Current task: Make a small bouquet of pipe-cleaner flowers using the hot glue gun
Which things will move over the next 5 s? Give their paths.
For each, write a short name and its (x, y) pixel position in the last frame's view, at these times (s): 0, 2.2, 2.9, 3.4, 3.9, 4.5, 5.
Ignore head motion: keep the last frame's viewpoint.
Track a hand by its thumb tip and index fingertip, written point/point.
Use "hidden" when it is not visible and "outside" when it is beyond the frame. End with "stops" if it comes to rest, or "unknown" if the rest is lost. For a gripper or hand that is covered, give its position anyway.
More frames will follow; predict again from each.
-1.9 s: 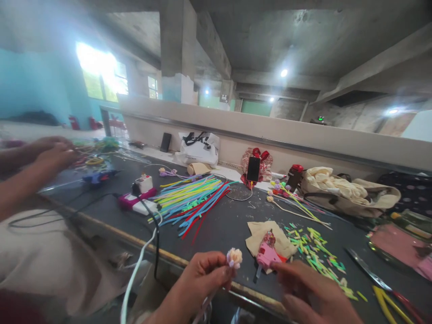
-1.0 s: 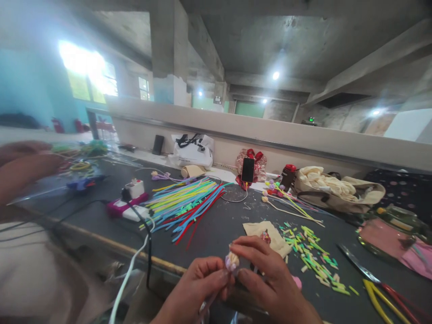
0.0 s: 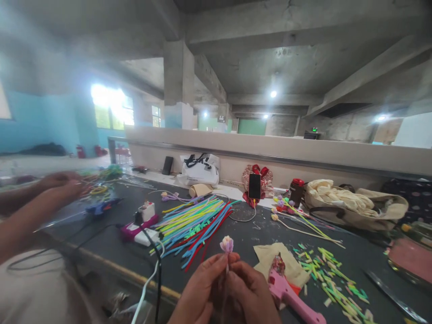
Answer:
pipe-cleaner flower with cream centre and lilac stem: (227, 245) (252, 248) (239, 252) (251, 262) (282, 244) (267, 207) (238, 192)
left hand: (229, 257)/(234, 257) (250, 271)/(249, 282) (248, 272)/(241, 275) (251, 280)/(246, 283) (257, 287)/(256, 279) (267, 233)/(270, 244) (243, 200)/(242, 205)
right hand: (229, 272)/(224, 281) (246, 289)/(243, 306) (242, 297)/(233, 314) (242, 292)/(234, 301) (312, 280)/(318, 309) (275, 228)/(273, 242) (242, 207)/(241, 216)

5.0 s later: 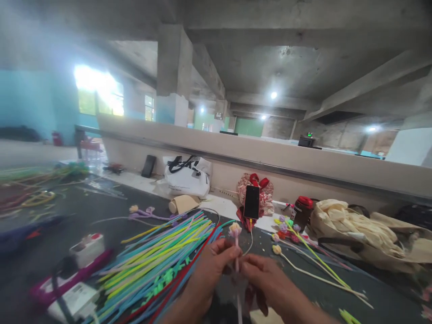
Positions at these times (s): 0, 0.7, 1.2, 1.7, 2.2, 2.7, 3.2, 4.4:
pipe-cleaner flower with cream centre and lilac stem: (235, 230) (238, 239) (237, 239) (235, 238) (229, 233) (231, 235) (223, 227) (226, 224)
pipe-cleaner flower with yellow centre and cream stem: hidden hidden (284, 225) (282, 220) (243, 215) (235, 231) (236, 219) (207, 216)
left hand: (243, 249)/(241, 257) (238, 252)/(231, 261) (240, 251)/(232, 262) (240, 251)/(234, 259) (231, 246)/(229, 255) (230, 249)/(228, 253) (226, 241)/(226, 243) (221, 238)/(216, 236)
right hand: (240, 262)/(238, 276) (257, 246)/(254, 250) (298, 245)/(296, 246) (288, 233)/(287, 238) (256, 231)/(260, 239) (255, 242)/(257, 246) (249, 235)/(252, 241) (220, 237)/(219, 243)

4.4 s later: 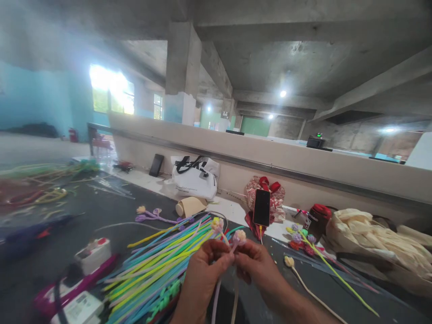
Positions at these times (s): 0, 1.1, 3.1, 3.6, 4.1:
pipe-cleaner flower with cream centre and lilac stem: (239, 238) (239, 239) (266, 312) hidden hidden
pipe-cleaner flower with yellow centre and cream stem: (217, 225) (214, 227) (227, 252) outside hidden
left hand: (234, 255)/(228, 251) (234, 255)/(231, 251) (256, 322)/outside unknown
right hand: (232, 252)/(231, 258) (235, 263)/(232, 260) outside unknown

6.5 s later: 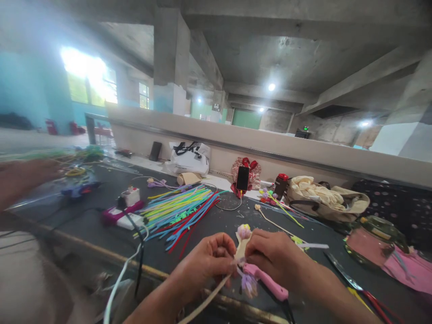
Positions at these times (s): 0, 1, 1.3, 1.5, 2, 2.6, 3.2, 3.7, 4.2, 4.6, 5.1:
pipe-cleaner flower with cream centre and lilac stem: (248, 284) (235, 266) (243, 266) (250, 259) (251, 248) (252, 248) (249, 244) (245, 246) (249, 253) (246, 255) (232, 273)
pipe-cleaner flower with yellow centre and cream stem: (244, 233) (216, 218) (224, 223) (234, 224) (230, 227) (229, 222) (240, 228) (224, 226) (235, 244) (232, 234) (224, 235)
left hand: (240, 266)/(236, 256) (234, 244)/(230, 243) (239, 250)/(234, 250) (243, 254)/(238, 253) (241, 251)/(233, 254) (240, 251)/(234, 253) (245, 255)/(236, 258) (242, 262)/(233, 254) (240, 258)/(234, 263) (238, 263)/(231, 269) (218, 282)/(226, 276)
right hand: (251, 254)/(250, 262) (237, 262)/(240, 257) (241, 262)/(239, 259) (242, 263)/(242, 265) (243, 254)/(241, 260) (244, 253)/(240, 251) (241, 257)/(239, 259) (237, 255)/(237, 262) (242, 256)/(237, 258) (239, 264)/(235, 265) (224, 317)/outside

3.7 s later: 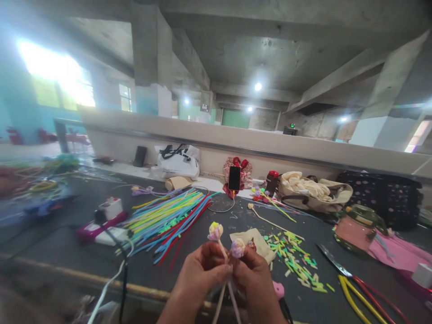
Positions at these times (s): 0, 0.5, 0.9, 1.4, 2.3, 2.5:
pipe-cleaner flower with cream centre and lilac stem: (238, 249) (243, 256) (239, 259) (225, 280) outside outside
pipe-cleaner flower with yellow centre and cream stem: (215, 231) (227, 248) (224, 238) (215, 240) (251, 311) (247, 307)
left hand: (235, 268)/(226, 260) (233, 263)/(227, 269) (231, 269)/(224, 276) (210, 294)/(218, 286) outside outside
right hand: (230, 261)/(230, 268) (235, 261)/(231, 263) (232, 269)/(228, 271) outside outside/(242, 322) outside

